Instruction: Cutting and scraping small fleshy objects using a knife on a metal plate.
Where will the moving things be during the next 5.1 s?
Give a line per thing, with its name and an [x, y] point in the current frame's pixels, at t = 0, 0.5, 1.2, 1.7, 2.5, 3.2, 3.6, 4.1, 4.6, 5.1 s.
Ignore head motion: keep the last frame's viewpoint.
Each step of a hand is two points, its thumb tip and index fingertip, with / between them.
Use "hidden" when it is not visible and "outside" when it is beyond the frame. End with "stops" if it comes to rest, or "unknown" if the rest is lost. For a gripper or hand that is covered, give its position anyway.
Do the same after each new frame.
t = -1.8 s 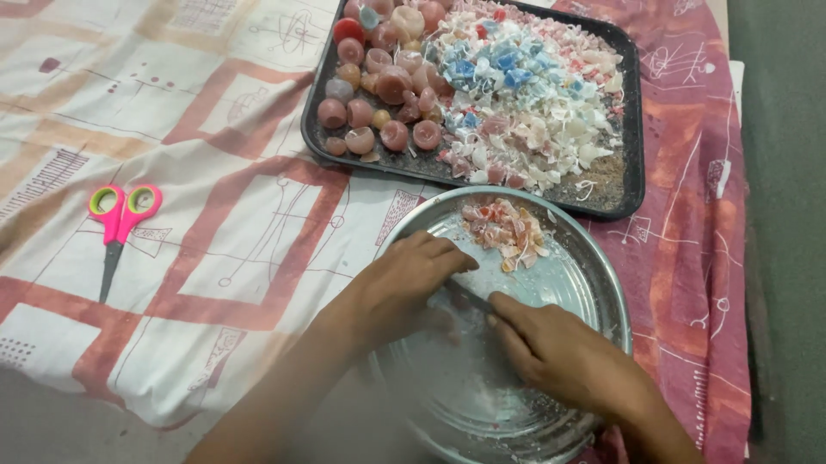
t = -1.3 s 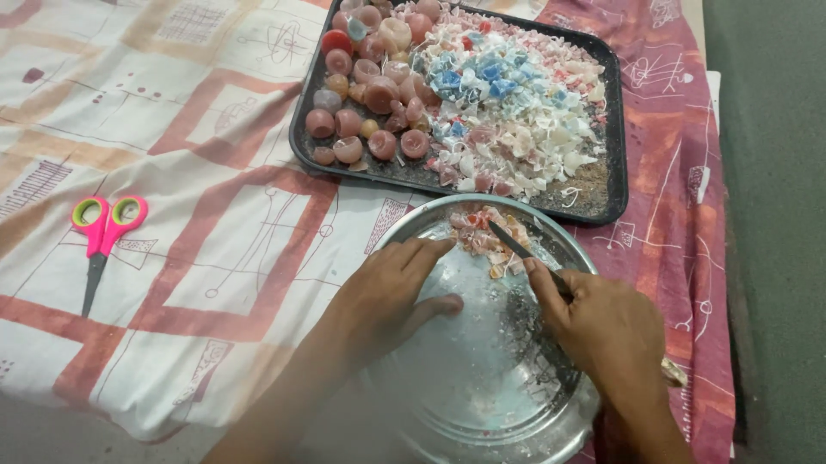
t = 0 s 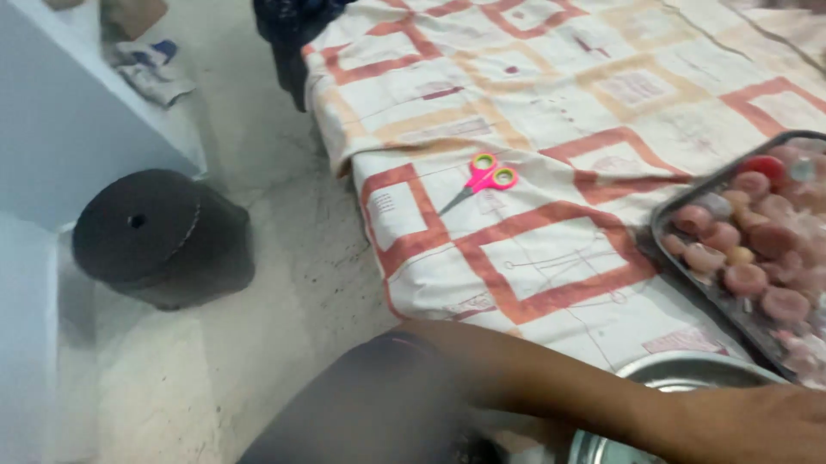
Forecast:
dark-bladed knife: hidden hidden hidden [743, 456] outside outside outside outside outside outside
small pink waxy piece: hidden hidden hidden [754, 462] [754, 462] outside outside [753, 452] stops
left hand: outside/[817, 455] outside outside outside [707, 453]/[724, 416] outside outside [721, 447]/[771, 397] outside outside

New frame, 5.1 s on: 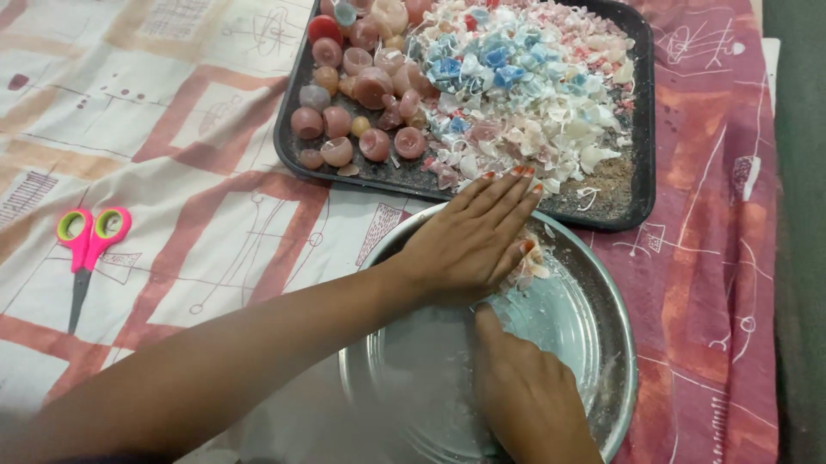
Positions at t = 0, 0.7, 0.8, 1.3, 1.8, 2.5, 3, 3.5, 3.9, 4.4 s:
dark-bladed knife: [458, 328] [432, 349] [443, 336] [500, 295] [480, 309] [475, 313] [476, 315] [474, 318] [473, 325] [481, 325]
small pink waxy piece: [463, 300] [463, 300] [411, 304] hidden hidden hidden hidden hidden hidden hidden
rounded pink waxy lump: hidden hidden hidden hidden hidden hidden hidden [412, 253] [426, 369] [426, 369]
left hand: [526, 245]/[533, 187] [362, 199]/[392, 183] [338, 238]/[365, 220] [353, 263]/[362, 245] [386, 120]/[385, 108] [414, 91]/[418, 83] [421, 105]/[425, 100] [447, 274]/[437, 252] [392, 132]/[396, 111] [399, 119]/[387, 91]
right hand: [490, 345]/[488, 322] [478, 399]/[470, 370] [468, 369]/[477, 361] [522, 329]/[535, 332] [496, 337]/[509, 333] [490, 340]/[505, 334] [492, 342]/[507, 337] [491, 346]/[507, 344] [485, 351]/[505, 346] [493, 350]/[511, 348]

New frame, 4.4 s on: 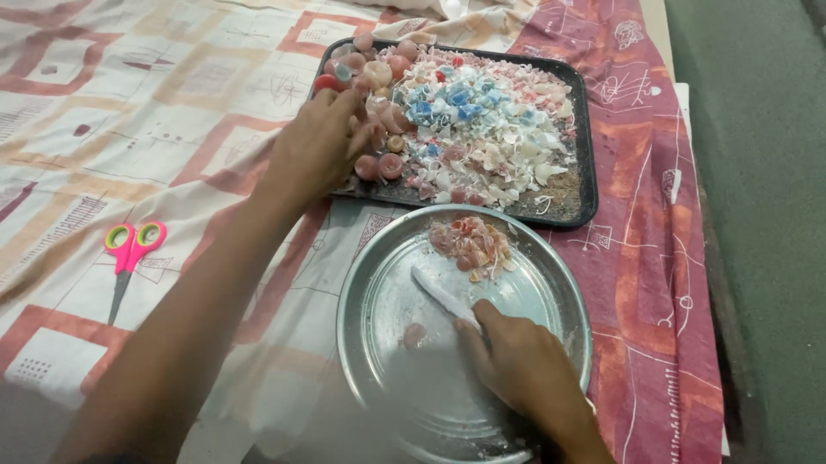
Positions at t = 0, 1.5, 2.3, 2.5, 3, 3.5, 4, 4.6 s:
dark-bladed knife: [453, 305] [424, 283] [438, 296] [435, 297] [428, 297] [448, 272] [422, 307] [425, 305]
rounded pink waxy lump: [414, 335] [414, 335] [414, 335] [414, 335] [414, 335] [414, 335] [408, 317] [401, 298]
rounded pink waxy lump: [373, 134] [405, 283] hidden hidden hidden [377, 319] hidden hidden
left hand: [370, 130]/[359, 107] [406, 299]/[405, 287] [485, 245]/[487, 196] [483, 244]/[486, 193] [470, 231]/[488, 188] [382, 326]/[372, 311] [390, 324]/[383, 326] [411, 311]/[398, 294]
right hand: [464, 325]/[481, 324] [449, 322]/[446, 293] [453, 345]/[458, 324] [452, 338]/[447, 297] [439, 340]/[455, 327] [477, 300]/[480, 289] [447, 344]/[451, 334] [446, 345]/[451, 331]

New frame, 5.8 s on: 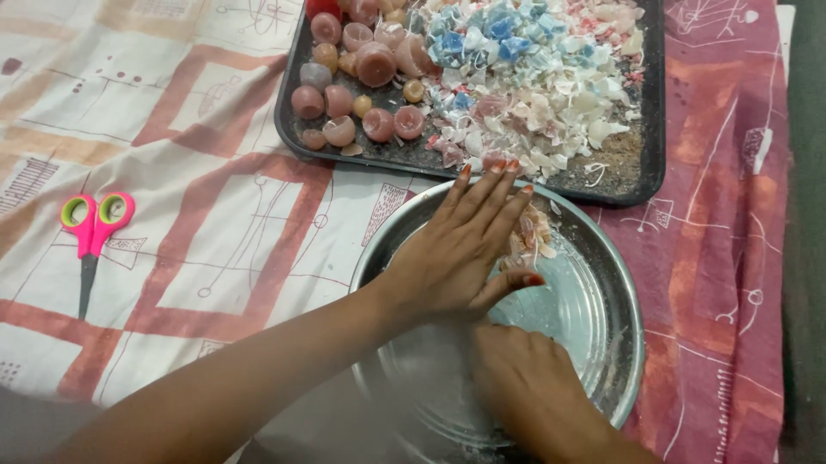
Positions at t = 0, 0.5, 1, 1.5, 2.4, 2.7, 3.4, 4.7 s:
dark-bladed knife: hidden [471, 314] [507, 311] [482, 305] [463, 319] [460, 308] [448, 301] [454, 294]
rounded pink waxy lump: hidden hidden [440, 317] [423, 299] hidden hidden hidden [434, 300]
left hand: [538, 282]/[521, 186] [506, 266]/[510, 196] [453, 335]/[425, 314] [423, 303]/[411, 287] [500, 216]/[493, 172] [510, 229]/[499, 165] [492, 225]/[496, 161] [449, 312]/[430, 301]
right hand: [482, 362]/[489, 356] [496, 377]/[497, 338] [525, 368]/[526, 334] [499, 358]/[496, 286] [484, 356]/[491, 337] [483, 363]/[481, 311] [480, 353]/[476, 327] [491, 354]/[495, 336]

